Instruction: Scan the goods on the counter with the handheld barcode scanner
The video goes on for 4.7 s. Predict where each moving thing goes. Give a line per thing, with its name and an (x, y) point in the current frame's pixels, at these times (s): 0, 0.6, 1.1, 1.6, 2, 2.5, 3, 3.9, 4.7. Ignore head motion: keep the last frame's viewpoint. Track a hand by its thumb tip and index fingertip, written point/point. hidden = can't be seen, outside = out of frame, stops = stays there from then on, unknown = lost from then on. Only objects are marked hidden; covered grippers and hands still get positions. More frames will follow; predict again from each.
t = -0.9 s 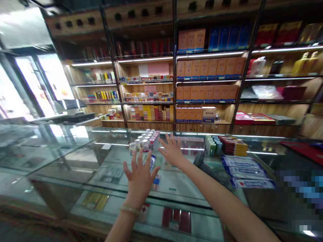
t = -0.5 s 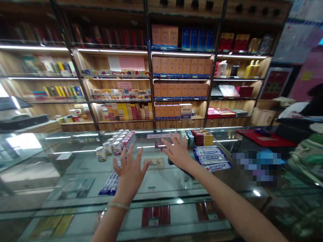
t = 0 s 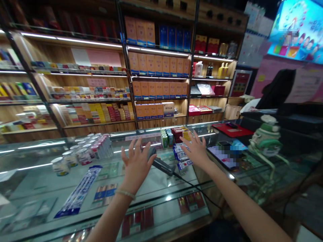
long blue and white candy packet: hidden (187, 149) (185, 147) (185, 146) (177, 138) (149, 137) (147, 140) (148, 144) (148, 145)
left hand: (153, 154)/(150, 144) (176, 148)/(176, 140) (178, 152)/(176, 149) (178, 151)/(177, 149) (167, 143)/(167, 139) (138, 142)/(139, 137) (138, 145)/(138, 139) (140, 147)/(139, 147) (145, 150)/(143, 145)
right hand: (182, 145)/(180, 138) (196, 146)/(194, 141) (194, 148)/(192, 144) (194, 147)/(193, 143) (187, 139)/(186, 134) (161, 138)/(162, 134) (158, 142)/(159, 138) (158, 144)/(158, 144) (158, 144)/(157, 147)

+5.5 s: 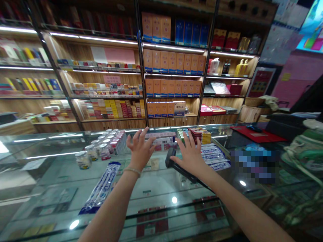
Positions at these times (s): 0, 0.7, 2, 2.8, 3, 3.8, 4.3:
black handheld barcode scanner: (178, 166) (175, 164) (172, 159) (172, 161) (172, 164) (178, 171) (178, 171)
long blue and white candy packet: (163, 141) (161, 141) (155, 139) (155, 139) (154, 139) (160, 140) (164, 141)
right hand: (171, 156)/(176, 139) (170, 169)/(177, 157) (170, 168)/(170, 159) (170, 167)/(174, 157) (170, 169)/(174, 158) (172, 145)/(168, 138) (173, 140)/(173, 139)

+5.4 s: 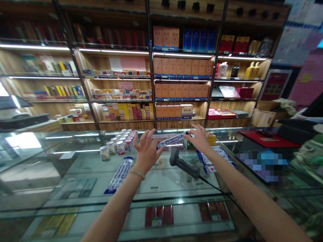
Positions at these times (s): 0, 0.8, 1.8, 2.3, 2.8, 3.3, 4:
long blue and white candy packet: (172, 141) (130, 170) (126, 179) (126, 180) (127, 175) stops
left hand: (163, 147)/(159, 144) (125, 184)/(118, 186) (122, 192)/(116, 193) (126, 191)/(118, 187) (127, 190)/(119, 177) (129, 188)/(121, 172) (144, 163)/(138, 150)
right hand: (184, 135)/(186, 136) (141, 150)/(140, 151) (135, 161)/(133, 162) (134, 162)/(133, 162) (132, 160)/(134, 151) (131, 160)/(133, 149) (150, 150)/(149, 140)

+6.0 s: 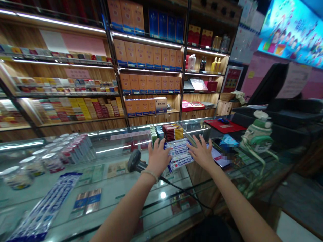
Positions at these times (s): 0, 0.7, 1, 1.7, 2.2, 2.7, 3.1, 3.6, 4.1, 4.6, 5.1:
long blue and white candy packet: (178, 147) (177, 145) (165, 146) (134, 145) (135, 147) (135, 148) (135, 147) (135, 148) (134, 148) (134, 145) (131, 145)
left hand: (170, 156)/(171, 150) (167, 153)/(168, 153) (153, 149)/(154, 149) (121, 148)/(121, 148) (124, 148)/(124, 150) (125, 149)/(126, 150) (129, 153)/(127, 148) (127, 151)/(126, 151) (129, 154)/(129, 147) (122, 151)/(123, 146) (116, 152)/(117, 147)
right hand: (189, 151)/(187, 145) (190, 147)/(189, 147) (177, 142)/(177, 143) (147, 142)/(148, 142) (145, 147)/(143, 140) (143, 148)/(144, 145) (144, 146)/(145, 145) (142, 149)/(143, 144) (141, 149)/(143, 144) (145, 146)/(149, 136) (147, 141)/(149, 142)

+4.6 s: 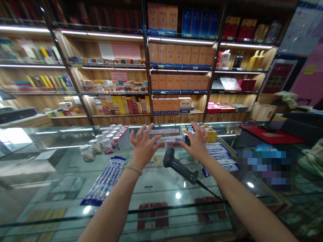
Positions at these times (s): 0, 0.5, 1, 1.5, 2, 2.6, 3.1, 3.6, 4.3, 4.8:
black handheld barcode scanner: (179, 167) (179, 167) (179, 167) (173, 164) (174, 157) (182, 154) (181, 151) (174, 157) (173, 160) (178, 165)
long blue and white candy packet: (171, 139) (167, 138) (161, 137) (160, 138) (160, 137) (160, 137) (159, 136) (159, 136) (159, 136) (163, 137)
left hand: (160, 142)/(160, 138) (154, 142)/(155, 138) (150, 142)/(151, 138) (149, 143)/(150, 140) (150, 143)/(150, 140) (149, 142)/(149, 139) (150, 143)/(149, 139) (149, 142)/(149, 139) stops
right hand: (180, 141)/(183, 132) (181, 137)/(182, 138) (174, 147)/(178, 135) (169, 170)/(178, 159) (174, 164)/(176, 156) (178, 161)/(181, 161) (178, 158)/(180, 153) (174, 163)/(178, 155) (167, 167)/(175, 156) (178, 145)/(178, 137)

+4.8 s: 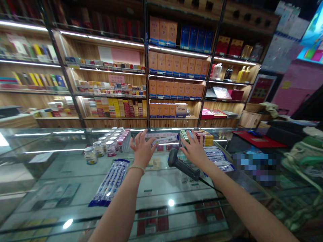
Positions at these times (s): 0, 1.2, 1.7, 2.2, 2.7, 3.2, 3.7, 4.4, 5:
long blue and white candy packet: (167, 140) (173, 142) (176, 142) (179, 137) (163, 146) (135, 173) (125, 182) stops
left hand: (155, 145)/(156, 141) (163, 146)/(161, 144) (162, 142)/(161, 144) (164, 137)/(163, 139) (148, 156)/(146, 160) (117, 195)/(116, 201) (108, 206)/(108, 214) (107, 207)/(106, 214) (106, 206)/(105, 201)
right hand: (181, 147)/(181, 140) (188, 140)/(187, 141) (191, 141)/(190, 142) (195, 135)/(196, 136) (177, 134)/(177, 135) (145, 151)/(145, 151) (132, 162)/(132, 161) (128, 164)/(129, 163) (129, 163)/(128, 162)

